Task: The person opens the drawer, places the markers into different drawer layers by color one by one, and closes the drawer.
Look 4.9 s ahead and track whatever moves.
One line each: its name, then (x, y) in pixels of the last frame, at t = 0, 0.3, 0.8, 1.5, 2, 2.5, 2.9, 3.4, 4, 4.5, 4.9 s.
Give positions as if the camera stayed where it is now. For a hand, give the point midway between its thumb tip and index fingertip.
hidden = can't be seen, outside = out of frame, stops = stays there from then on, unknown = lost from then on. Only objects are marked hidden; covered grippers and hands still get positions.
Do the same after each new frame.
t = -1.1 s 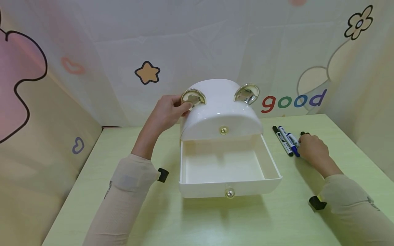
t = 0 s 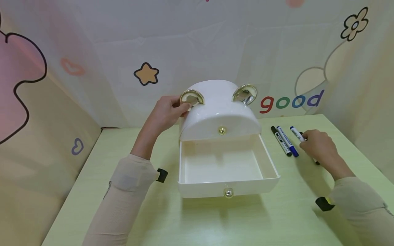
white marker with blue cap: (303, 141) (305, 140) (306, 137) (306, 134) (300, 134) (293, 135) (287, 136) (280, 137) (265, 139) (251, 144) (243, 147)
right hand: (298, 140) (299, 139) (299, 137) (298, 134) (294, 135) (289, 136) (282, 139) (275, 139) (262, 142) (249, 146) (241, 149)

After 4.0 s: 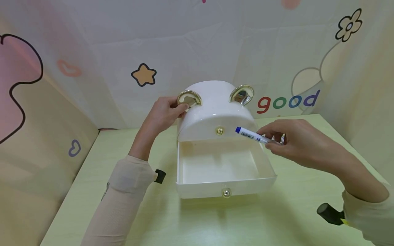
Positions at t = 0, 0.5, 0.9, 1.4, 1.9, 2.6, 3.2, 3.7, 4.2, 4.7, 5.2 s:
white marker with blue cap: (262, 139) (248, 144) (240, 147) (227, 155) (220, 163) (218, 168) (218, 181) stops
right hand: (260, 142) (246, 146) (239, 149) (227, 155) (220, 163) (217, 167) (216, 170) (217, 167) (221, 163) (226, 160) (233, 156)

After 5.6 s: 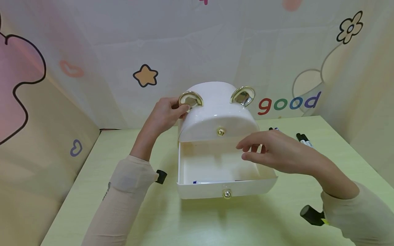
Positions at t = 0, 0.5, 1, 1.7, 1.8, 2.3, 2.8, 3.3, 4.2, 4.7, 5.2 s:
white marker with blue cap: (276, 129) (276, 129) (276, 129) (276, 129) (276, 129) (276, 129) (276, 129) (276, 129) (276, 129) (285, 142) (286, 142)
right hand: (239, 153) (252, 148) (269, 141) (287, 133) (287, 133) (293, 131) (293, 131) (288, 132) (284, 137) (283, 139) (282, 141)

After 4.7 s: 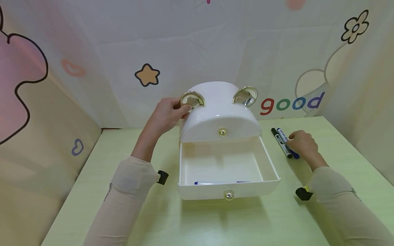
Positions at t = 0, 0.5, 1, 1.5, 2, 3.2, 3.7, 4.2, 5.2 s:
white marker with blue cap: (288, 143) (289, 143) (290, 143) (294, 141) (298, 139) (306, 131) (307, 125) (307, 123) (298, 118)
right hand: (285, 140) (285, 141) (285, 142) (290, 140) (293, 138) (300, 132) (301, 129) (300, 126) (292, 122)

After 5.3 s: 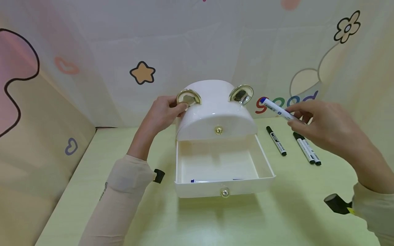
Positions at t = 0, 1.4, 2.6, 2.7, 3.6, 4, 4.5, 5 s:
white marker with blue cap: (289, 117) (244, 132) (217, 161) (216, 161) (217, 177) stops
right hand: (284, 121) (245, 136) (220, 160) (219, 161) (216, 167) (217, 166) (224, 160) (236, 155)

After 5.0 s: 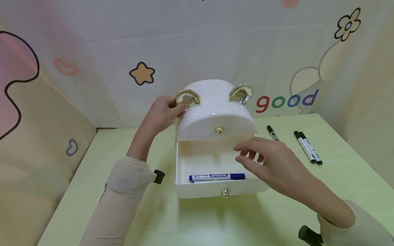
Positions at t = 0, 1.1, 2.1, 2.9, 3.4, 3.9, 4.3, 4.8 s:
right hand: (236, 155) (246, 178) (229, 195) (223, 193) (221, 192) (222, 192) (222, 191) (222, 187)

